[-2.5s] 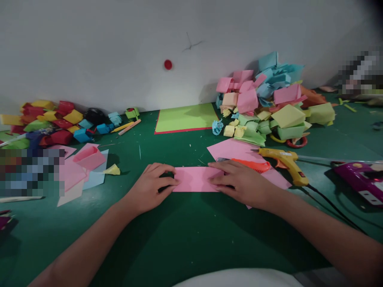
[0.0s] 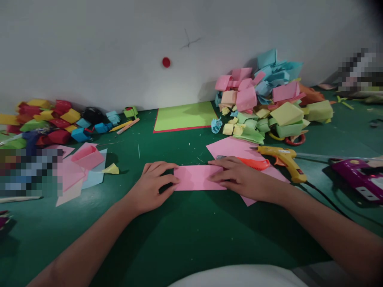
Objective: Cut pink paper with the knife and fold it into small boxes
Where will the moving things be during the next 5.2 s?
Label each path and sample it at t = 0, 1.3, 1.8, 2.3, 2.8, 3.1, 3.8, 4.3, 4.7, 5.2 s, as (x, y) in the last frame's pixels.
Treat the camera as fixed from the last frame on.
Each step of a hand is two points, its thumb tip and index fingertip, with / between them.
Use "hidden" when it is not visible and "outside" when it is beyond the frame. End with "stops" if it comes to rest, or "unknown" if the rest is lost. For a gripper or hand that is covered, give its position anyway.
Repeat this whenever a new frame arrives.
left hand: (172, 183)/(178, 184) (174, 183)/(180, 182) (175, 186)/(182, 186) (177, 194)/(191, 184) (175, 194)/(191, 172) (176, 194)/(197, 175) (174, 190)/(188, 172) (172, 186)/(179, 172) (174, 188)/(179, 172) (177, 193)/(180, 174)
right hand: (219, 182)/(209, 183) (220, 181)/(208, 181) (224, 185)/(210, 184) (218, 181)/(210, 183) (216, 179)/(206, 183) (215, 179)/(204, 180) (224, 180)/(215, 175) (225, 176)/(219, 173) (228, 178)/(223, 177) (225, 174)/(222, 177)

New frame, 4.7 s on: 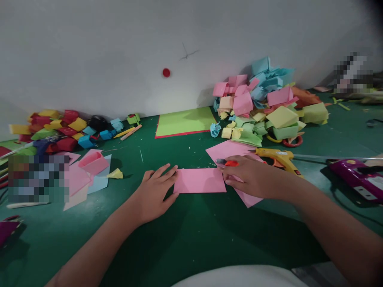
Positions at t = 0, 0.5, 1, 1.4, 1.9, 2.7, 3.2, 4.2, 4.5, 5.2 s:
pink paper square: (200, 180) (200, 185) (200, 185) (199, 186) (196, 162) (182, 180) (196, 185) (201, 193) (199, 189) (196, 185)
left hand: (176, 191)/(180, 175) (178, 196)/(182, 177) (177, 192)/(180, 173) (176, 183)/(180, 177) (173, 180)/(175, 166) (180, 187)/(180, 188) (184, 191)/(178, 204) (175, 185)/(180, 187) (175, 185)/(186, 176) (182, 196)/(197, 193)
right hand: (227, 180)/(223, 180) (224, 176)/(221, 179) (227, 185)/(222, 184) (222, 187)/(215, 188) (229, 158)/(225, 158) (212, 184)/(208, 173) unknown

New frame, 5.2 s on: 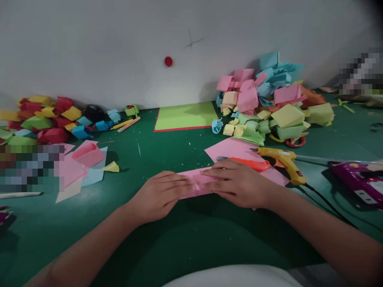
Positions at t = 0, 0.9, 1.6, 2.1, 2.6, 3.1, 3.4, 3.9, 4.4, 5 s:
pink paper square: (195, 183) (191, 169) (192, 173) (195, 209) (192, 191) (175, 176) (190, 186) (193, 187) (197, 190) (196, 186)
left hand: (180, 193)/(197, 191) (179, 182)/(183, 169) (172, 177)/(173, 153) (178, 206)/(190, 192) (173, 183)/(185, 189) (171, 184)/(169, 183) (183, 194)/(185, 191) (191, 198)/(187, 197) (196, 207)/(198, 196) (183, 197)/(195, 196)
right hand: (216, 189)/(205, 188) (214, 181)/(205, 174) (214, 176)/(208, 156) (223, 176)/(214, 178) (244, 168)/(225, 174) (224, 195)/(211, 199) (213, 203)/(203, 204) (206, 211)/(202, 203) (210, 204)/(202, 201) (213, 196)/(201, 197)

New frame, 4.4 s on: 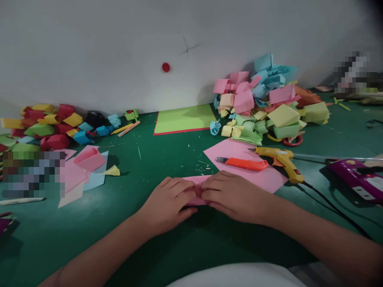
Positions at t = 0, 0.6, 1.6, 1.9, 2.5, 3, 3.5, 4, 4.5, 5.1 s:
pink paper square: (197, 191) (196, 187) (194, 187) (194, 187) (194, 187) (194, 187) (194, 187) (194, 187) (193, 187) (189, 188)
left hand: (196, 207)/(198, 197) (183, 198)/(194, 197) (177, 196)/(187, 202) (181, 194)/(185, 196) (179, 190)/(185, 188) (179, 190)/(185, 187) (178, 189)/(185, 187) (178, 188)/(185, 187) (176, 189)/(182, 189) (169, 193)/(175, 184)
right hand: (209, 204)/(202, 202) (212, 197)/(201, 197) (223, 197)/(201, 202) (223, 196)/(203, 203) (221, 196)/(205, 204) (220, 196)/(204, 203) (220, 196)/(205, 204) (220, 196)/(205, 203) (220, 197)/(204, 203) (204, 191)/(192, 186)

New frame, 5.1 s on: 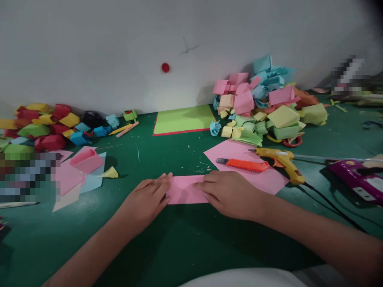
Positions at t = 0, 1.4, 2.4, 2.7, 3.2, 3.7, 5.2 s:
pink paper square: (190, 190) (193, 189) (188, 196) (190, 195) (191, 191) (189, 190) (195, 182)
left hand: (170, 195)/(176, 186) (166, 190)/(173, 178) (161, 182)/(174, 170) (171, 197)/(177, 170) (170, 196)/(182, 184) (184, 215)/(190, 197) (184, 213)/(193, 209)
right hand: (206, 193)/(194, 188) (229, 176)/(221, 180) (217, 188)/(209, 189) (217, 186)/(210, 189) (218, 179)/(209, 176) (218, 180)/(211, 176) (213, 201)/(214, 208)

